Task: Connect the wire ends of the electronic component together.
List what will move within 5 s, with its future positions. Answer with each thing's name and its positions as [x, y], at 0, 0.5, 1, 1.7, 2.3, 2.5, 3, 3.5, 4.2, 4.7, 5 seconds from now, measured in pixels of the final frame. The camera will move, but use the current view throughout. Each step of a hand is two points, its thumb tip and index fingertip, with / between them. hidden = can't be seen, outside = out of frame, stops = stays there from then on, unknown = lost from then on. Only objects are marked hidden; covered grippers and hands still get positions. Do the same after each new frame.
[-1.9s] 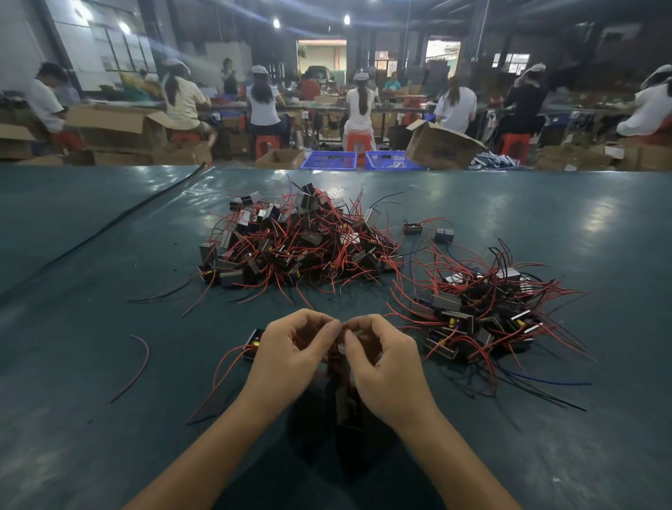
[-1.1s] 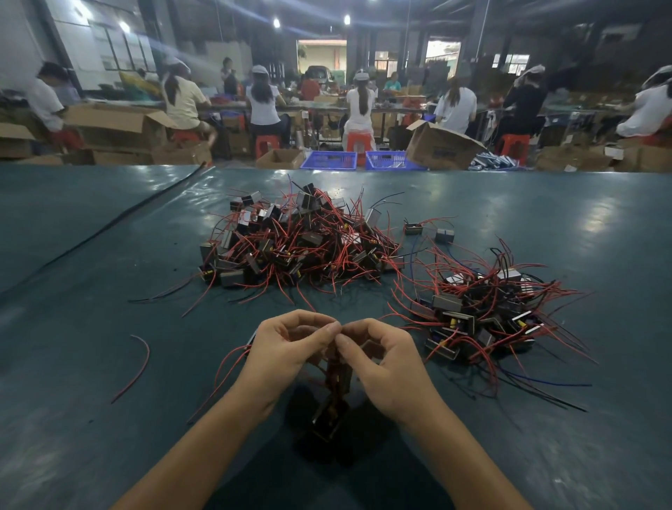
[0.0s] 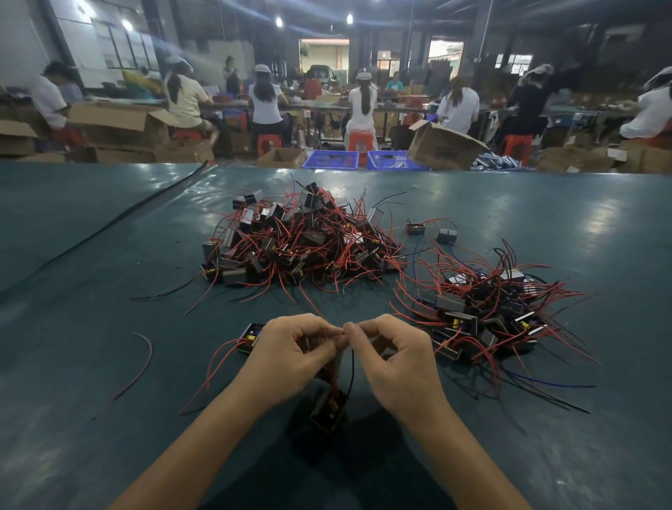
pair of black modules with red and black wires: [331, 393] [333, 404] [328, 403] [325, 402] [323, 405] [325, 403] [326, 404] [329, 404] [327, 404] [337, 386] [337, 382]
left hand: [341, 339]/[348, 339] [350, 343]/[356, 354] [344, 343]/[352, 346] [344, 339]/[347, 343] [345, 349]/[349, 351] [345, 343]/[345, 346] [345, 346]/[347, 346] [348, 347]/[346, 349] [349, 347]/[350, 351] [319, 327]/[320, 334] [315, 327]/[319, 327]
right hand: [345, 326]/[342, 338] [346, 321]/[340, 327] [345, 329]/[351, 336] [365, 315]/[361, 330] [356, 346]/[344, 350] [357, 327]/[357, 339] [347, 338]/[349, 341] [354, 327]/[352, 368] [347, 336]/[344, 338] [374, 315]/[377, 332] [336, 364]/[347, 356]

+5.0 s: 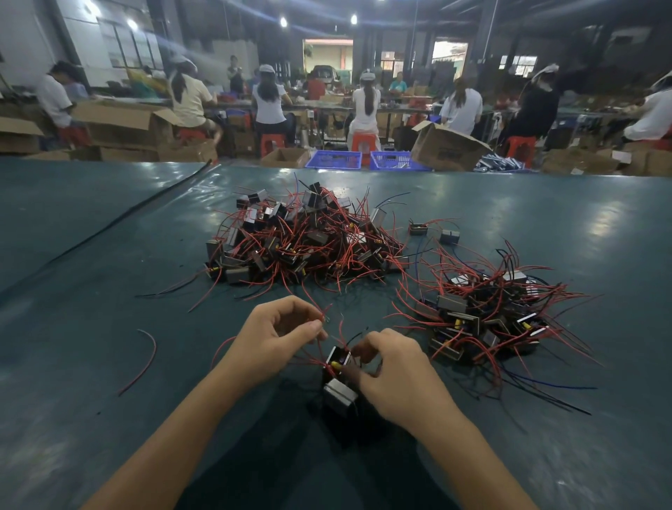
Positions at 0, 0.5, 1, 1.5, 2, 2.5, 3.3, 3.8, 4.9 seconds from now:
pair of black modules with red and black wires: [339, 381] [347, 384] [351, 385] [352, 388] [347, 382] [348, 372] [355, 373] [357, 372] [359, 378]
left hand: [318, 325]/[321, 325] [329, 329]/[321, 322] [339, 339]/[340, 331] [338, 342]/[338, 342] [333, 338]/[332, 339] [332, 330]/[332, 333] [332, 327]/[335, 324] [348, 337]/[349, 328] [351, 338]/[346, 322]
right hand: [338, 362]/[349, 355] [365, 346]/[353, 345] [355, 359]/[353, 353] [351, 372]/[351, 364] [367, 353]/[358, 348] [353, 334]/[354, 352] [362, 326]/[351, 330] [351, 329]/[351, 331] [352, 335]/[351, 333]

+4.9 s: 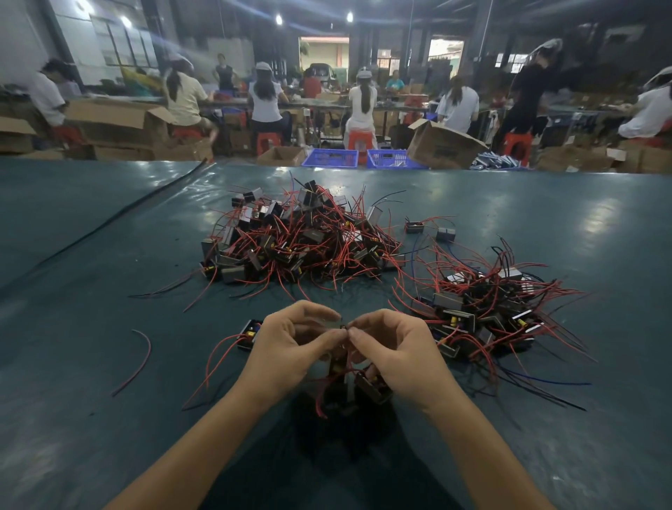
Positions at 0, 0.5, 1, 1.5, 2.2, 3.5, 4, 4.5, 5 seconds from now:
pair of black modules with red and black wires: [354, 376] [352, 379] [355, 379] [355, 380] [354, 384] [341, 398] [342, 390] [343, 386] [338, 391]
left hand: [346, 336]/[341, 320] [341, 342]/[340, 299] [353, 347]/[344, 306] [352, 346]/[340, 316] [341, 344]/[350, 340] [339, 347]/[347, 345] [338, 339]/[346, 334] stops
right hand: [348, 333]/[346, 331] [342, 334]/[340, 337] [351, 329]/[345, 335] [354, 324]/[350, 344] [352, 328]/[350, 330] [346, 337]/[354, 340] [355, 322]/[355, 330] [351, 328]/[362, 339] [341, 341]/[347, 333]

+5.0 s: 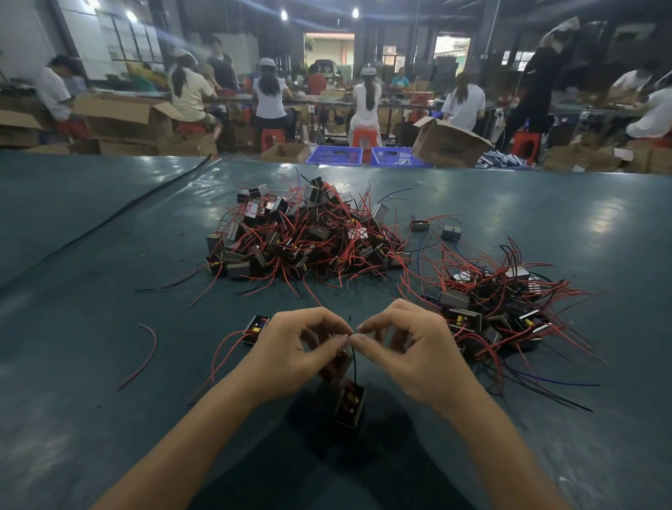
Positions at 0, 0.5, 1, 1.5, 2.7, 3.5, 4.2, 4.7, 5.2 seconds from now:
right hand: [349, 339]/[355, 331] [360, 327]/[370, 347] [353, 332]/[363, 355] [345, 351]/[354, 343] [349, 335]/[355, 345] [347, 342]/[355, 337] [355, 329]/[361, 352] [348, 334]/[355, 341] [351, 331]/[355, 339]

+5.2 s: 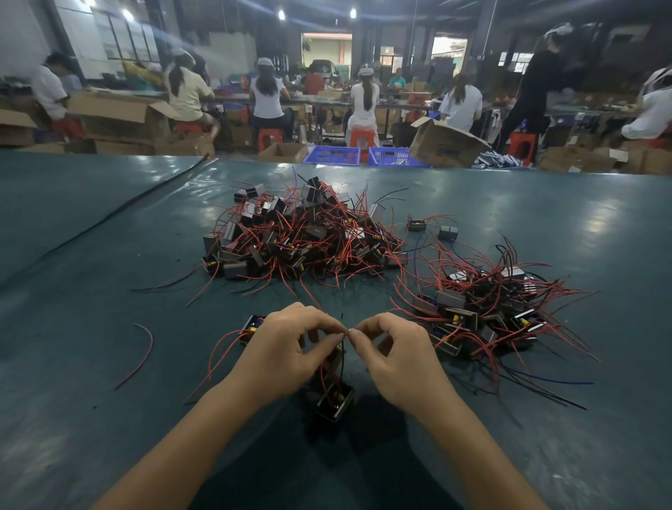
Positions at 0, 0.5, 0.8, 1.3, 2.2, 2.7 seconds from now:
pair of black modules with red and black wires: [333, 385] [333, 386] [336, 378] [388, 331] [442, 289] [418, 289]
single black module with red and black wires: [252, 329] [252, 329] [252, 329] [283, 332] [331, 335] [317, 342]
left hand: [339, 338]/[346, 331] [341, 342]/[346, 334] [336, 325]/[340, 309] [279, 302]/[274, 291] [337, 332]/[331, 324] [327, 337]/[328, 318]
right hand: [348, 330]/[352, 338] [349, 332]/[353, 349] [351, 323]/[348, 334] [417, 282]/[413, 294] [478, 246]/[473, 266] [468, 243]/[459, 251]

